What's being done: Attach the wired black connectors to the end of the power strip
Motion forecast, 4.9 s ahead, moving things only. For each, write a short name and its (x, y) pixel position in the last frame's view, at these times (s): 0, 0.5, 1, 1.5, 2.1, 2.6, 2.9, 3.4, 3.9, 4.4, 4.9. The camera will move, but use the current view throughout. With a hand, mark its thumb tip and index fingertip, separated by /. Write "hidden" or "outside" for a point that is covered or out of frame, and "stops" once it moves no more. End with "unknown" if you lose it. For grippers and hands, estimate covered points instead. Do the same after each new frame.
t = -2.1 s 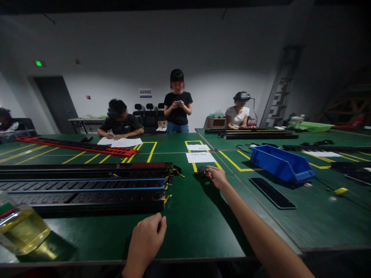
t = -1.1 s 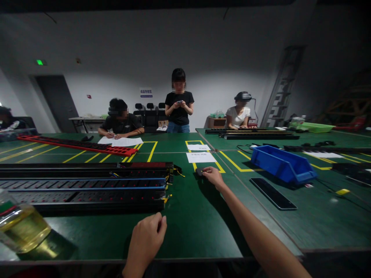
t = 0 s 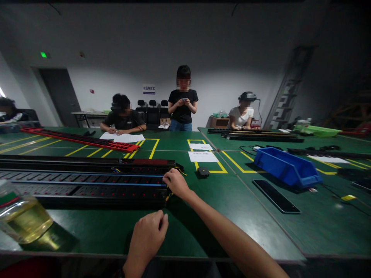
right hand: (164, 178)/(164, 181) (173, 175)/(171, 177) (173, 180)/(166, 181) (172, 184)/(168, 184) (173, 184)/(172, 186) (182, 174)/(183, 177) (178, 175)/(177, 179) (175, 180)/(174, 184) (177, 181)/(176, 183) (205, 165)/(204, 168) (209, 168)/(207, 169)

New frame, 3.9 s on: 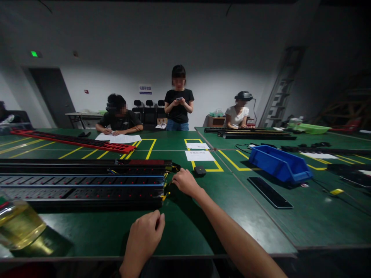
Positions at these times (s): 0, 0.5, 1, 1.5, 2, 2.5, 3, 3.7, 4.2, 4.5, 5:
short yellow wire: hidden hidden hidden (205, 170) hidden hidden hidden hidden hidden (192, 177) hidden
right hand: (173, 180)/(173, 183) (201, 164)/(200, 167) (205, 167)/(204, 168) (203, 168)/(200, 167) (179, 167)/(177, 164) (187, 163)/(185, 163) (181, 168)/(182, 168) (176, 169)/(177, 172) (178, 167)/(179, 170) (194, 176)/(195, 179) (166, 172)/(167, 172)

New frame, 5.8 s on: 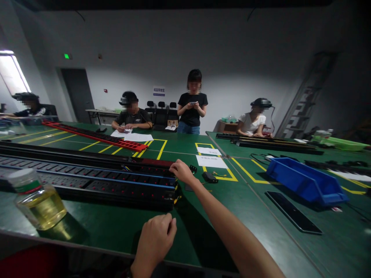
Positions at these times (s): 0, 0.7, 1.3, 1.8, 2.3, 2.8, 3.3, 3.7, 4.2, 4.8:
short yellow-green wire with ring terminal: (172, 171) (220, 174) stops
right hand: (170, 169)/(170, 172) (224, 170)/(224, 174) (223, 178)/(221, 179) (220, 182)/(219, 182) stops

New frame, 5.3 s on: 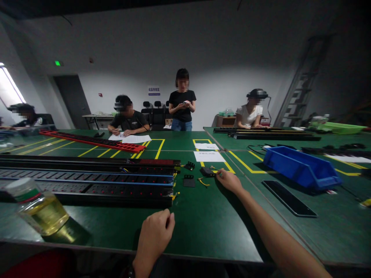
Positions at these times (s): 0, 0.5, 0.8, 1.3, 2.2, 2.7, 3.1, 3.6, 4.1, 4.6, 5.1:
left hand: (170, 214)/(168, 226) (170, 214)/(168, 226) (174, 213)/(172, 223) (174, 181)/(176, 180) (168, 185)/(170, 187) (171, 189)/(172, 191) (172, 189)/(171, 192) (177, 195)/(172, 196) (175, 198)/(172, 197) stops
right hand: (218, 176)/(217, 176) (216, 165)/(215, 168) (194, 171)/(193, 169) (179, 181)/(181, 180) (183, 194)/(180, 192) (180, 194)/(180, 196) (180, 194)/(181, 196) (181, 195)/(181, 195) (182, 194)/(180, 196) (181, 194)/(180, 194) (198, 171)/(198, 173)

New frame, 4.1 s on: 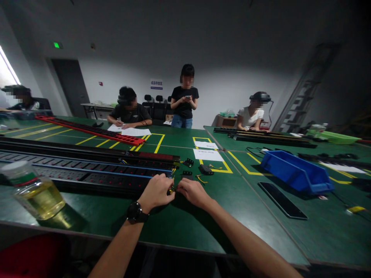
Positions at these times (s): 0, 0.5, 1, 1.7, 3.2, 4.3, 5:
right hand: (179, 189)/(178, 191) (179, 189)/(177, 189) (197, 168)/(197, 170) (198, 174)/(197, 173) (215, 170)/(212, 170) (190, 173)/(192, 179) (194, 180)/(189, 177)

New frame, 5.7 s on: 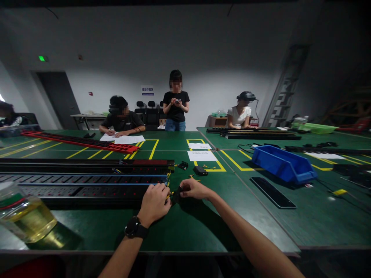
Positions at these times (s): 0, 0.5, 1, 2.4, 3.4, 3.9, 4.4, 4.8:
black connector with terminal sockets: (183, 188) (183, 188) (220, 162) (217, 168) (204, 167) (178, 189) (179, 194) (177, 194)
left hand: (168, 197)/(168, 198) (171, 192)/(168, 198) (172, 192)/(168, 197) (172, 192)/(168, 197) (172, 191)/(168, 197) (172, 191)/(168, 197) (173, 197)/(168, 197) (174, 197)/(168, 196)
right hand: (180, 197)/(180, 192) (179, 195)/(182, 194) (221, 165)/(220, 168) (220, 167)/(220, 170) (205, 163)/(208, 167) (186, 191)/(185, 190) (179, 205)/(178, 194) (178, 200)/(179, 193)

